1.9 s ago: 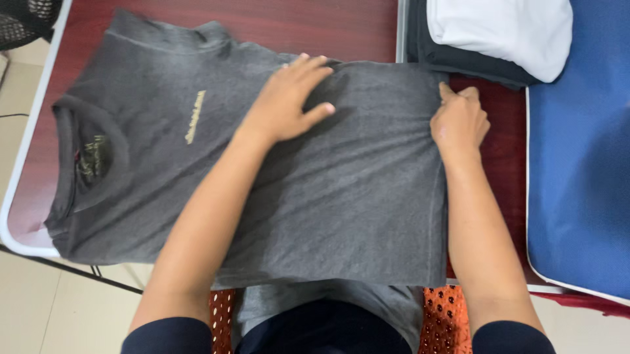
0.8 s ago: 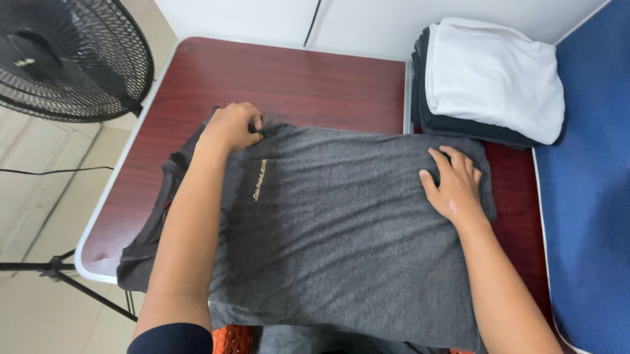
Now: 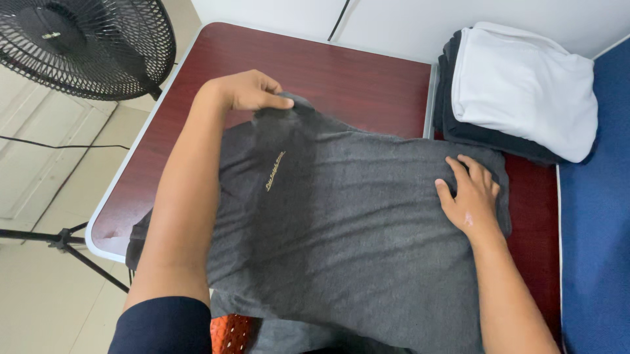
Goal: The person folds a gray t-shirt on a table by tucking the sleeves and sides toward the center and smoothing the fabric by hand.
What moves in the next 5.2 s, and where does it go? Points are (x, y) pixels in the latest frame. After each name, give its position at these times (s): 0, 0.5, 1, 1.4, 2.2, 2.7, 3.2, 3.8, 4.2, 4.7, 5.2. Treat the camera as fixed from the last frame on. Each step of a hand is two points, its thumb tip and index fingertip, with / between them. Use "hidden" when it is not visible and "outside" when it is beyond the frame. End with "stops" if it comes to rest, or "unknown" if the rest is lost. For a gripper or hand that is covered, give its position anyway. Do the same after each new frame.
gray t-shirt: (330, 228) (329, 216) (328, 219) (329, 217) (312, 226) (304, 235) (303, 239) (300, 238) (304, 233) stops
left hand: (289, 107)/(276, 113) (262, 66)/(262, 53) (240, 104)/(234, 95) (264, 47)/(272, 15) (255, 121)/(231, 94) (223, 144)/(207, 112) (224, 151)/(206, 121) (314, 198)/(315, 159) (305, 188)/(302, 150) (286, 127)/(285, 116) (301, 136)/(296, 134)
right hand: (439, 183)/(449, 158) (439, 182)/(448, 156) (438, 180)/(446, 155) (439, 181)/(447, 155) (448, 186)/(469, 160) (445, 196)/(467, 167) (441, 200)/(464, 170) (389, 211)/(402, 180) (412, 201)/(430, 167) (473, 172)/(486, 164) (489, 180)/(500, 162)

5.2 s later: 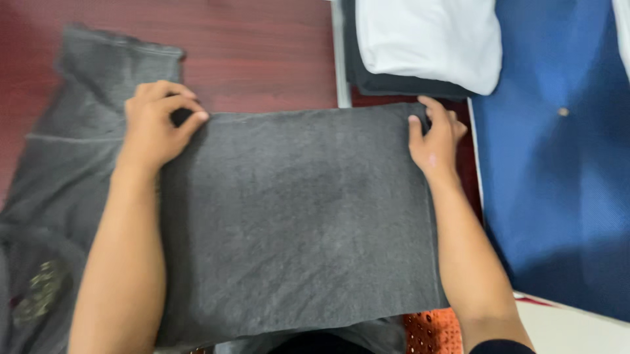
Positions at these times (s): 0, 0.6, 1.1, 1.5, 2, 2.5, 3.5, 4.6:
gray t-shirt: (236, 224) (228, 221) (223, 221) (228, 220) (235, 221) (233, 222) (236, 220) (229, 220)
left hand: (204, 115)/(197, 114) (190, 110)/(184, 113) (188, 109)/(184, 112) (192, 109)/(186, 111) (195, 110)/(187, 112) (194, 108)/(185, 105) (198, 107)/(192, 106) (197, 106)/(190, 109)
right hand: (415, 120)/(422, 100) (421, 115)/(425, 112) (418, 114)/(424, 120) (412, 117)/(421, 117) (412, 115)/(421, 117) (415, 115)/(424, 121) (422, 110)/(428, 97) (412, 117)/(415, 100)

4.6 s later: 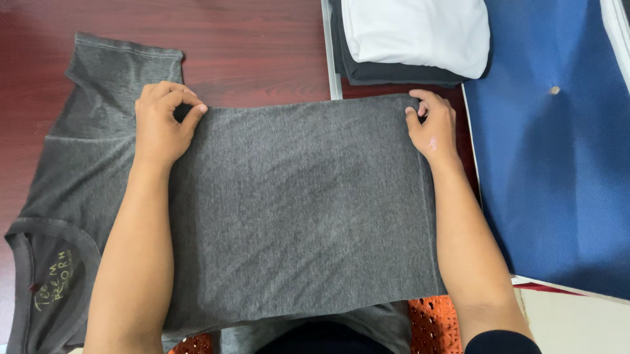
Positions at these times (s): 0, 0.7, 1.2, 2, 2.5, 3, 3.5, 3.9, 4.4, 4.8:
left hand: (203, 106)/(197, 109) (202, 107)/(196, 109) (195, 100)/(187, 104) (169, 105)/(160, 83) (182, 103)/(144, 74) (196, 111)/(141, 72) (196, 111)/(145, 75) (191, 109)/(142, 74) (194, 105)/(147, 73) (206, 107)/(178, 73)
right hand: (410, 111)/(412, 94) (405, 105)/(408, 90) (426, 95)/(431, 84) (415, 104)/(430, 88) (422, 100)/(419, 92) (410, 114)/(425, 76) (419, 113)/(434, 85) (409, 126)/(440, 92) (425, 123)/(424, 101) (398, 123)/(400, 92)

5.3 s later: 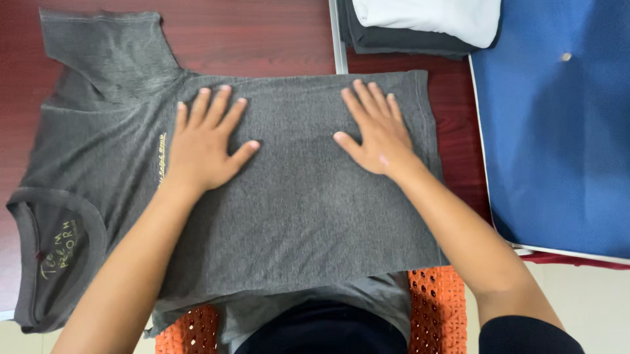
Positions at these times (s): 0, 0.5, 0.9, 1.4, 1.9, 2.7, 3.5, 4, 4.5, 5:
gray t-shirt: (231, 185) (228, 181) (216, 184) (223, 183) (227, 182) (219, 182) (228, 192) (204, 201) (197, 199) (199, 196)
left hand: (256, 144)/(239, 98) (218, 130)/(191, 89) (217, 129)/(189, 88) (218, 129)/(189, 89) (219, 129)/(190, 89) (218, 127)/(189, 86) (117, 115)/(83, 81) (114, 121)/(28, 85) (116, 136)/(15, 91) (105, 117)/(6, 92)
right hand: (336, 134)/(347, 88) (380, 111)/(411, 74) (380, 110)/(408, 78) (308, 123)/(319, 83) (376, 100)/(406, 66) (304, 137)/(317, 86) (350, 119)/(373, 76) (228, 160)/(205, 125) (90, 97)/(49, 74) (75, 35)/(52, 1)

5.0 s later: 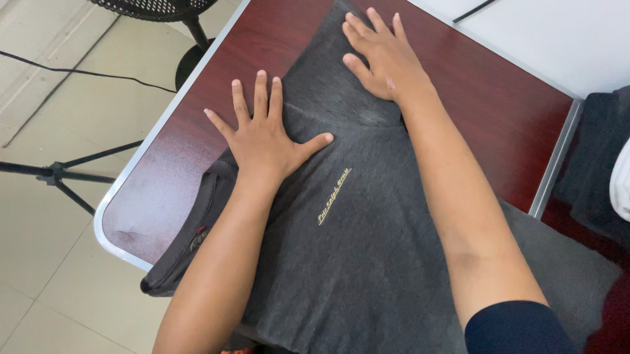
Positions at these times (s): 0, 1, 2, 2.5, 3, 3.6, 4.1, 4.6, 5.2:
gray t-shirt: (359, 251) (361, 258) (365, 255) (377, 242) (380, 247) (392, 256) (391, 246) (390, 245) (381, 246)
left hand: (333, 144)/(272, 81) (341, 153)/(287, 82) (332, 145)/(286, 80) (336, 135)/(287, 69) (341, 136)/(297, 75) (441, 241)/(457, 193) (417, 249)/(427, 199) (366, 220)/(363, 169) (312, 200)/(302, 147)
right hand: (346, 61)/(347, 26) (340, 83)/(333, 39) (342, 174)/(358, 126) (473, 235)/(515, 199) (548, 271)/(587, 240) (486, 256)/(514, 219) (520, 273)/(560, 239) (532, 274)/(566, 253) (546, 283)/(578, 255)

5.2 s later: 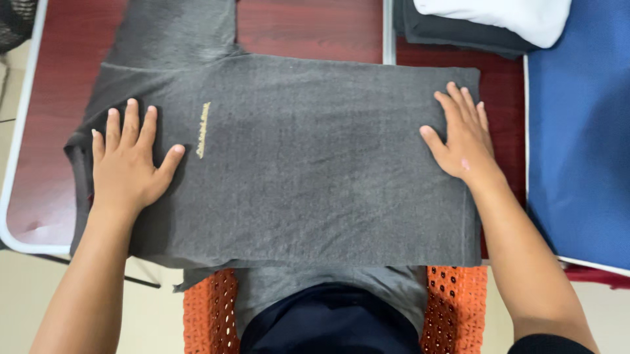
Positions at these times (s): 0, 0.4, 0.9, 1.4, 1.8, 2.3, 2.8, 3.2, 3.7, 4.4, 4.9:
gray t-shirt: (264, 162) (267, 164) (271, 168) (272, 166) (273, 167) (274, 172) (273, 170) (268, 167) (269, 160) (263, 156) (263, 157)
left hand: (180, 150)/(149, 108) (188, 125)/(146, 81) (182, 115)/(142, 80) (211, 102)/(174, 64) (175, 89)/(127, 59) (202, 74)/(165, 38) (176, 54)/(131, 25) (332, 139)/(319, 88) (345, 117)/(342, 77) (248, 113)/(231, 69) (200, 108)/(173, 69)
right hand: (424, 130)/(440, 92) (424, 131)/(439, 94) (424, 134)/(440, 97) (425, 134)/(441, 98) (425, 136)/(442, 98) (426, 137)/(443, 100) (426, 138)/(443, 101) (416, 133)/(439, 92) (357, 125)/(375, 79) (406, 113)/(429, 72) (409, 115)/(431, 74)

